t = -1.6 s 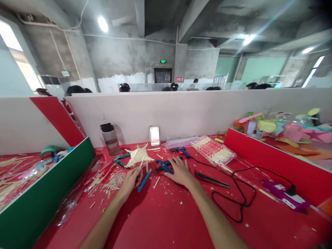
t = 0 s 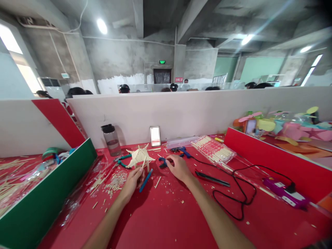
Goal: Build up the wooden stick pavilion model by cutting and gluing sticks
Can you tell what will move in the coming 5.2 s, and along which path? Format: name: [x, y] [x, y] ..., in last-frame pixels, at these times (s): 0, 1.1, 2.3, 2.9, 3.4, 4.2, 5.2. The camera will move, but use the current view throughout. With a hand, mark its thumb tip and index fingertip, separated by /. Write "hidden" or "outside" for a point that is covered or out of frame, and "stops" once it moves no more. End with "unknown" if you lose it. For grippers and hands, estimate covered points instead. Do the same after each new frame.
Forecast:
dark blue cutting pliers: [167, 163] [169, 163] [170, 163] [162, 171] [161, 171] [161, 171] [170, 165]
right hand: [167, 161]/[165, 161] [147, 178]/[140, 166] [170, 169]/[172, 162] [162, 173]/[164, 179] [161, 173]/[163, 178] [161, 175]/[162, 177] [167, 170]/[170, 161]

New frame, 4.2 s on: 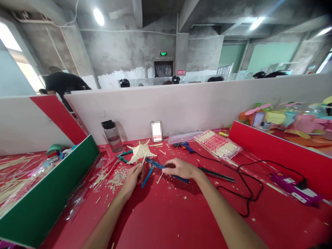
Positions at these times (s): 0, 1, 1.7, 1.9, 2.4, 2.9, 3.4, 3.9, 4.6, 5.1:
blue marker pen: [147, 177] [147, 177] [146, 186] [145, 186] [146, 186] [142, 195] [140, 192] [158, 164] [155, 161] [155, 162]
dark blue cutting pliers: [162, 167] [172, 161] [169, 159] stops
right hand: [162, 171]/[164, 173] [169, 165]/[172, 157] [150, 185]/[145, 186] [151, 186]/[144, 184] [147, 189]/[144, 187] [145, 198]/[144, 196] [140, 196]/[141, 198] [154, 164]/[155, 165] [155, 164]/[151, 158] [155, 164]/[151, 158]

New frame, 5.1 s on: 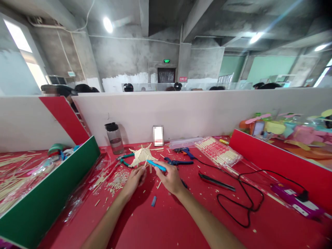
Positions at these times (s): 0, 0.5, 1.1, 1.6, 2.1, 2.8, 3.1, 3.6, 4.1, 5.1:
blue marker pen: [157, 166] [157, 165] [158, 166] [157, 166] [157, 166] [161, 166] [158, 162] [160, 182] [156, 195] [161, 177]
blue pen cap: [154, 201] [154, 201] [154, 201] [154, 201] [154, 201] [154, 201] [154, 201] [154, 201] [153, 202] [154, 188]
left hand: [146, 166]/[144, 176] [146, 167]/[144, 176] [146, 166]/[144, 176] [146, 167]/[144, 177] [146, 166]/[144, 177] [146, 167]/[144, 177] [147, 167]/[144, 177] [147, 167]/[145, 176] [147, 167]/[145, 177] [151, 172]/[151, 179]
right hand: [156, 168]/[152, 162] [157, 168]/[153, 162] [157, 167]/[153, 163] [157, 167]/[153, 162] [157, 168]/[152, 162] [161, 166]/[158, 165] [162, 165]/[166, 165] [163, 182]/[158, 186] [155, 208]/[155, 204] [153, 178]/[151, 179]

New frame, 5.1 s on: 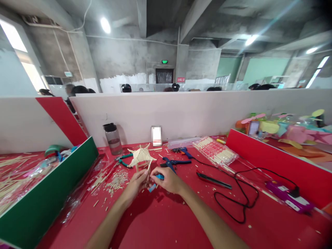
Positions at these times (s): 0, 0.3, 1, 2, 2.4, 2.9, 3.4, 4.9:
blue marker pen: [160, 177] [163, 180] [168, 193] [162, 179] [164, 180] [163, 180] stops
blue pen cap: [153, 188] [170, 206] [171, 204] [152, 181] [153, 182] [150, 177] [151, 178] [154, 179]
right hand: [152, 178]/[150, 179] [156, 192]/[156, 190] [175, 217]/[171, 205] [153, 185]/[148, 180] [156, 182]/[153, 179] [162, 179]/[157, 180] [161, 181]/[156, 180] [158, 182]/[153, 177]

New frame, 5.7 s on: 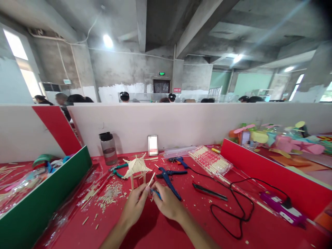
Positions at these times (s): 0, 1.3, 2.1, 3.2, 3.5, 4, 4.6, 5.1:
blue marker pen: [158, 194] [152, 197] [154, 218] stops
blue pen cap: [152, 191] [147, 193] [146, 203] stops
dark blue cutting pliers: [165, 174] [165, 174] [165, 174] [167, 176] [161, 186] [157, 185] [155, 184] [155, 183]
thin wooden stick: [151, 179] [141, 176] [140, 174] [140, 174] [140, 174] [142, 176] [146, 178] [146, 177]
left hand: [150, 187]/[151, 196] [142, 180]/[147, 183] [141, 178]/[143, 185] [141, 178]/[143, 186] [141, 178]/[142, 188] [141, 181]/[142, 193] [145, 183]/[145, 196] [145, 183]/[144, 196]
right hand: [153, 192]/[150, 193] [148, 195]/[143, 192] [149, 196]/[148, 195] [168, 182]/[170, 170] [166, 188]/[163, 180] [159, 188]/[156, 193] stops

